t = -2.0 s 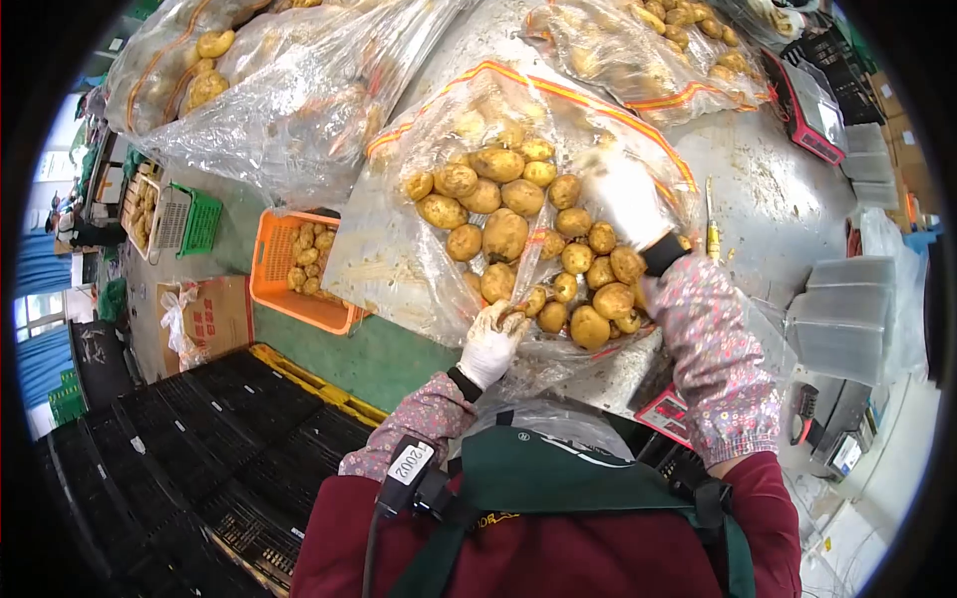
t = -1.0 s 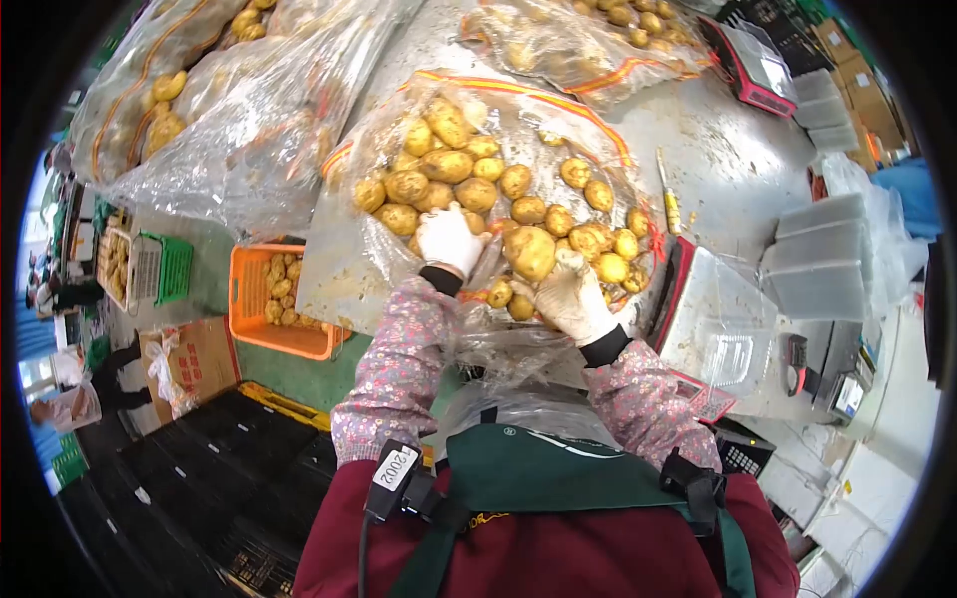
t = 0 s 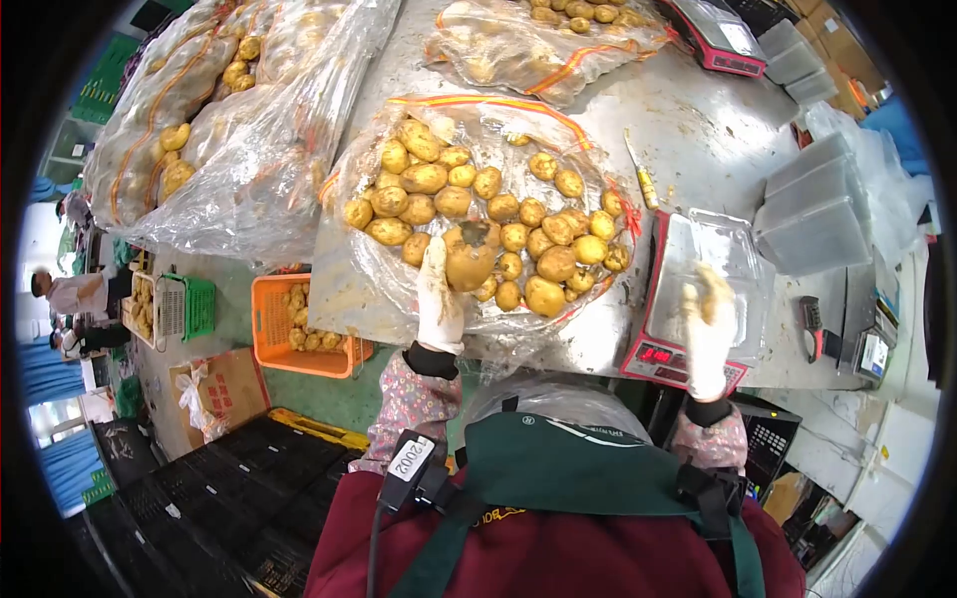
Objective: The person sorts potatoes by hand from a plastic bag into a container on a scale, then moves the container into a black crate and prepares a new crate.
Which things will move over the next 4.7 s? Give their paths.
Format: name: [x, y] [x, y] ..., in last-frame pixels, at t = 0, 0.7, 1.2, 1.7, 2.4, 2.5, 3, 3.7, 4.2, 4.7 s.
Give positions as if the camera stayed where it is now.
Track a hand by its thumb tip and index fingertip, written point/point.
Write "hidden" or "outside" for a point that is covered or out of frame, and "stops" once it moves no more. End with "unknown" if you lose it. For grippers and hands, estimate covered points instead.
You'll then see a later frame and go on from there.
large brown potato: [468, 257] [500, 234] [540, 178] [546, 187] [524, 181] [523, 180] [511, 169] [509, 182] [502, 201] [588, 245]
left hand: [433, 248]/[453, 233] [515, 249]/[505, 223] [556, 184]/[549, 167] [560, 204]/[542, 172] [544, 190]/[524, 169] [543, 185]/[515, 162] [511, 168]/[508, 156] [501, 184]/[511, 167] [521, 224]/[477, 170] [573, 256]/[557, 213]
right hand: [682, 295]/[701, 267] [576, 152]/[599, 146] [551, 164]/[547, 155] [559, 153]/[557, 157] [531, 158]/[537, 144] [534, 155]/[534, 145] [554, 148]/[550, 143] [557, 122]/[559, 123] [548, 176]/[541, 165] [599, 275]/[594, 226]

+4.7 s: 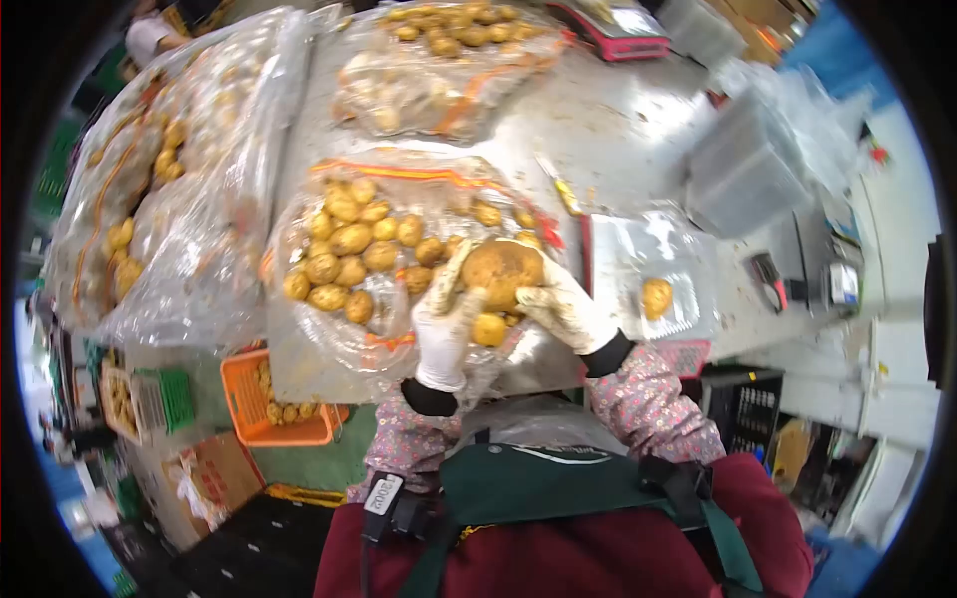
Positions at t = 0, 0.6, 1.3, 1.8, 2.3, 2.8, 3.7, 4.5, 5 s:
large brown potato: [501, 274] [698, 308] [693, 298] stops
round brown potato: hidden [439, 331] [369, 312] [395, 322] [389, 316] [398, 276] [468, 285] [595, 306] [670, 325]
oval tan potato: hidden hidden hidden hidden hidden hidden [360, 341] [337, 353] [461, 304]
left hand: [485, 289]/[464, 250] [456, 334]/[455, 319] [380, 320]/[352, 300] [376, 336]/[364, 313] [365, 339]/[352, 341] [382, 341]/[368, 336] [381, 341]/[353, 330] [319, 358]/[327, 338] [462, 311]/[442, 288]
right hand: [516, 300]/[503, 253] [696, 302]/[707, 283] [527, 320]/[520, 308] [383, 306]/[369, 309] [380, 287]/[363, 292] [385, 284]/[375, 262] [473, 255]/[447, 261] [670, 282]/[603, 277] [693, 324]/[708, 311]

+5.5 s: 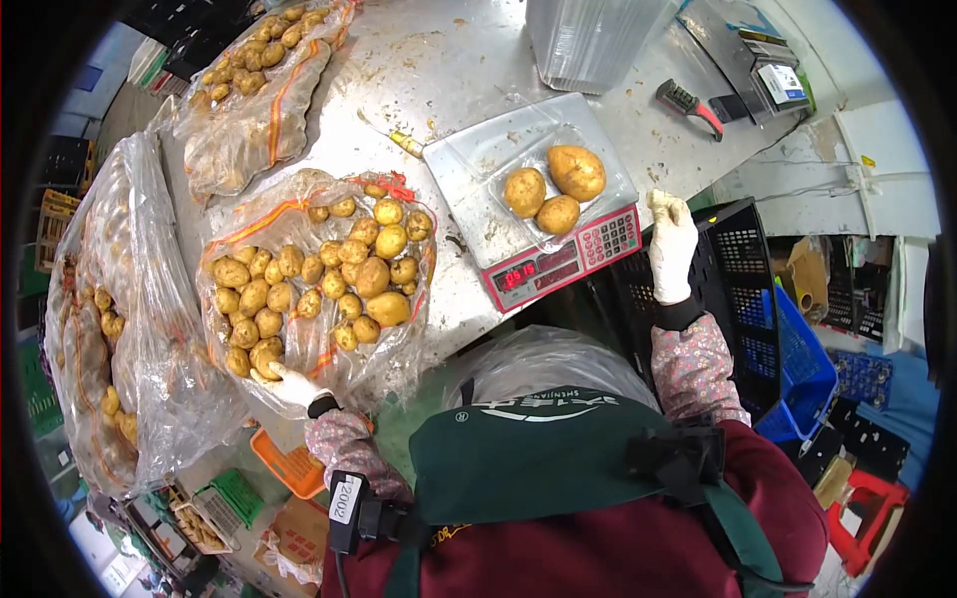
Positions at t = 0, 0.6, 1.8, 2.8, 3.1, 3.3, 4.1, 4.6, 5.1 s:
clear clamshell container: [550, 184] [553, 183] [685, 237] [676, 310] [679, 311] [679, 311] hidden hidden hidden
clear clamshell container: hidden hidden hidden outside [572, 149] [533, 170] [433, 197] stops
yellow oval potato: [523, 191] [523, 191] [644, 226] [654, 320] hidden hidden hidden hidden hidden
large brown potato: [576, 170] [576, 170] [659, 273] [672, 321] hidden hidden hidden hidden hidden
round brown potato: [558, 214] [558, 214] [672, 218] [670, 302] hidden hidden hidden hidden hidden
oval tan potato: [266, 360] [298, 363] [298, 363] [298, 363] [298, 363] [298, 363] [288, 383] [292, 372] [273, 316]
small oval tan potato: hidden hidden hidden hidden hidden hidden [278, 267] [281, 248] [259, 289]
left hand: [270, 362]/[251, 369] [457, 162]/[469, 151] [619, 186]/[619, 187] outside [585, 200]/[583, 187] [563, 244]/[548, 213] [277, 385]/[272, 379] [262, 361]/[264, 346] [270, 316]/[262, 303]
right hand: [655, 196]/[651, 193] [618, 177]/[611, 177] [732, 260]/[687, 223] [689, 319]/[669, 329] [729, 305]/[717, 305] [761, 240]/[759, 237] [280, 280]/[280, 261] [270, 236]/[265, 245] [255, 298]/[254, 291]

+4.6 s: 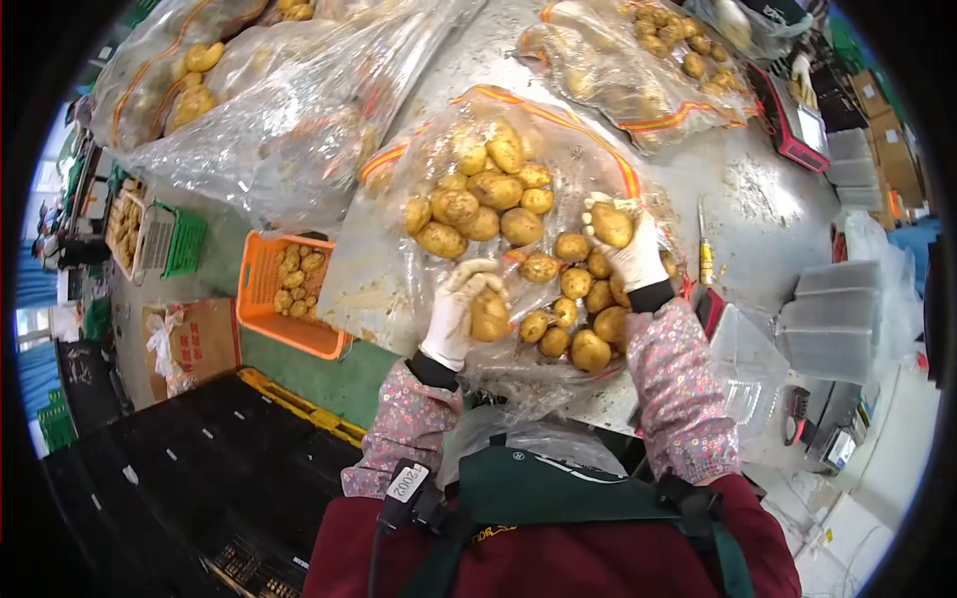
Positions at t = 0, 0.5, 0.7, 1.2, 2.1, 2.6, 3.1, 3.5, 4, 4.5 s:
oval tan potato: [487, 314] [546, 263] [541, 267] [483, 326] [469, 354] [465, 356] [475, 361] [474, 371] [478, 373] [552, 387]
small oval tan potato: [610, 224] [584, 242] [575, 247] [473, 279] [452, 306] [453, 307] [459, 313] [459, 321] [466, 321] [576, 343]
round tan potato: [520, 227] [520, 227] [520, 227] [518, 225] [492, 315] [491, 319] [499, 326] [499, 334] [506, 340] [612, 375]
round speckled potato: hidden hidden hidden hidden hidden hidden hidden [622, 161] [606, 162] [739, 296]
left hand: [481, 276]/[493, 262] [563, 270]/[555, 241] [555, 283]/[543, 245] [452, 283]/[487, 269] [490, 343]/[448, 298] [454, 337]/[458, 301] [499, 354]/[448, 312] [500, 368]/[443, 320] [507, 370]/[449, 320] [598, 407]/[572, 344]
right hand: [616, 205]/[600, 200] [577, 243]/[570, 228] [568, 255]/[568, 249] [524, 239]/[531, 213] [537, 197]/[536, 159] [592, 203]/[590, 192] [537, 194]/[541, 171] [642, 142]/[634, 128] [609, 175]/[606, 146] [781, 299]/[739, 270]

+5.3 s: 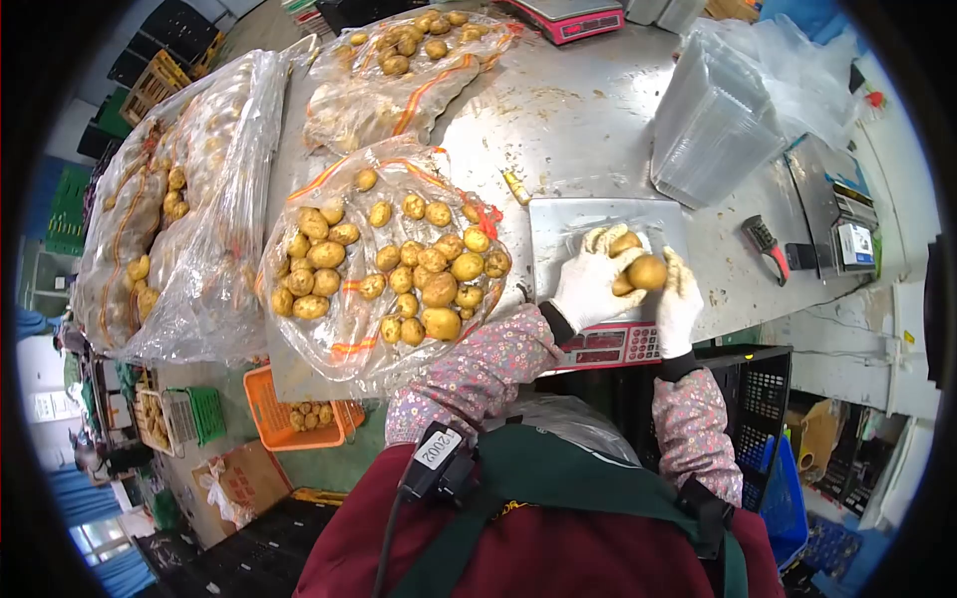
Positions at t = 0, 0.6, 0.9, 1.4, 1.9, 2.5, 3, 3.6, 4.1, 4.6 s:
clear clamshell container: [625, 262] [625, 262] [625, 262] [625, 262] [625, 262] [625, 262] [625, 262] [625, 262] [625, 262] [604, 274]
oval tan potato: [618, 280] [598, 288] stops
small oval tan potato: [622, 244] [618, 247] [618, 247] [589, 253] stops
round tan potato: [646, 272] [645, 274] [642, 275] [619, 246] [619, 261] stops
round speckled potato: [563, 249] [643, 287] stops
small yellow potato: [380, 214] [380, 214] [380, 214] [380, 214] [380, 214] [380, 214] [385, 211] [487, 246] [652, 263] [652, 265]
left hand: [635, 289]/[631, 248] [434, 292]/[422, 265] [451, 302]/[446, 278] [464, 312]/[467, 297] [389, 310]/[389, 294] [399, 313]/[400, 300] [390, 217]/[377, 194] [457, 226]/[486, 230] [570, 190]/[591, 187] [559, 304]/[561, 302]
right hand: [673, 267]/[668, 254] [677, 283]/[688, 261] [634, 293]/[654, 255] [609, 253]/[624, 231] [702, 269]/[701, 262] [669, 295]/[668, 291] [656, 272]/[659, 256] [484, 264]/[493, 220] [659, 279]/[663, 260] [661, 320]/[658, 311]

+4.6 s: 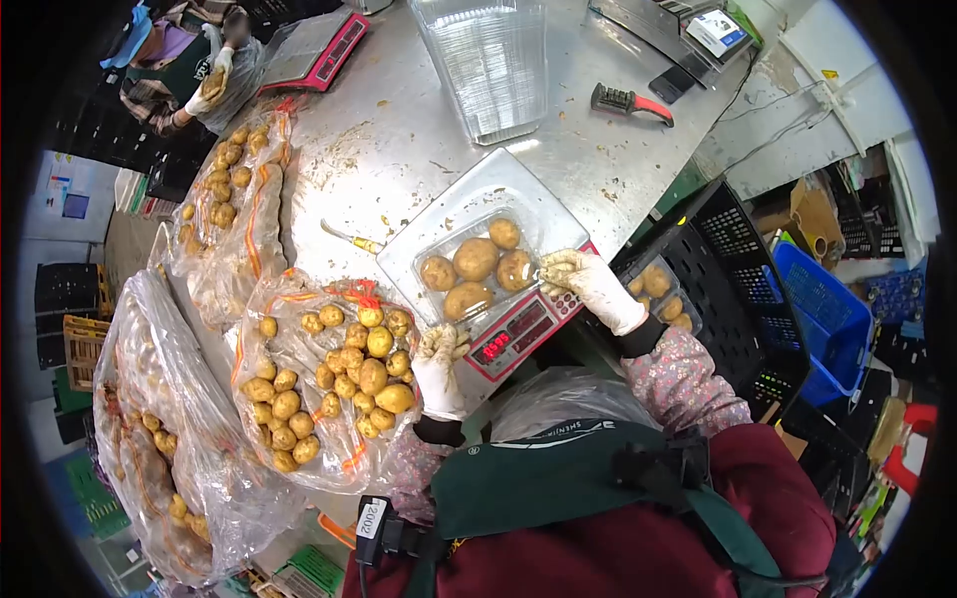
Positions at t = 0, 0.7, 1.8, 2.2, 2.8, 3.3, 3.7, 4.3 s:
clear clamshell container: [476, 269] [557, 298] [700, 357] [700, 357] hidden hidden hidden hidden
clear clamshell container: hidden hidden outside [486, 253] [469, 241] stops
oval tan potato: [468, 302] [541, 283] hidden hidden hidden hidden hidden hidden
small oval tan potato: [437, 272] [556, 248] hidden hidden hidden hidden hidden hidden
round tan potato: [476, 259] [585, 289] hidden hidden hidden hidden hidden hidden
round speckled potato: [514, 271] [576, 341] hidden hidden hidden hidden hidden hidden
small yellow potato: [504, 233] [603, 323] hidden hidden hidden hidden hidden hidden
oval brown potato: hidden hidden hidden hidden [286, 441] [290, 442] [297, 489] [306, 474]
long yellow potato: hidden hidden hidden hidden hidden [296, 429] [304, 476] [312, 461]
lumpy yellow potato: hidden hidden hidden hidden [282, 407] [282, 407] [282, 415] [288, 371]
left hand: [449, 332]/[450, 328] [505, 265]/[506, 254] [462, 37]/[457, 26] [524, 314]/[511, 299] [297, 436]/[285, 426] [307, 431]/[281, 428] [293, 504]/[294, 475] [301, 490]/[300, 457]
right hand: [549, 275]/[543, 267] [635, 270]/[613, 258] [729, 354]/[728, 364] [748, 263]/[752, 262] [481, 231]/[469, 215] [305, 407]/[300, 403] [292, 428]/[268, 412] [299, 385]/[282, 373]

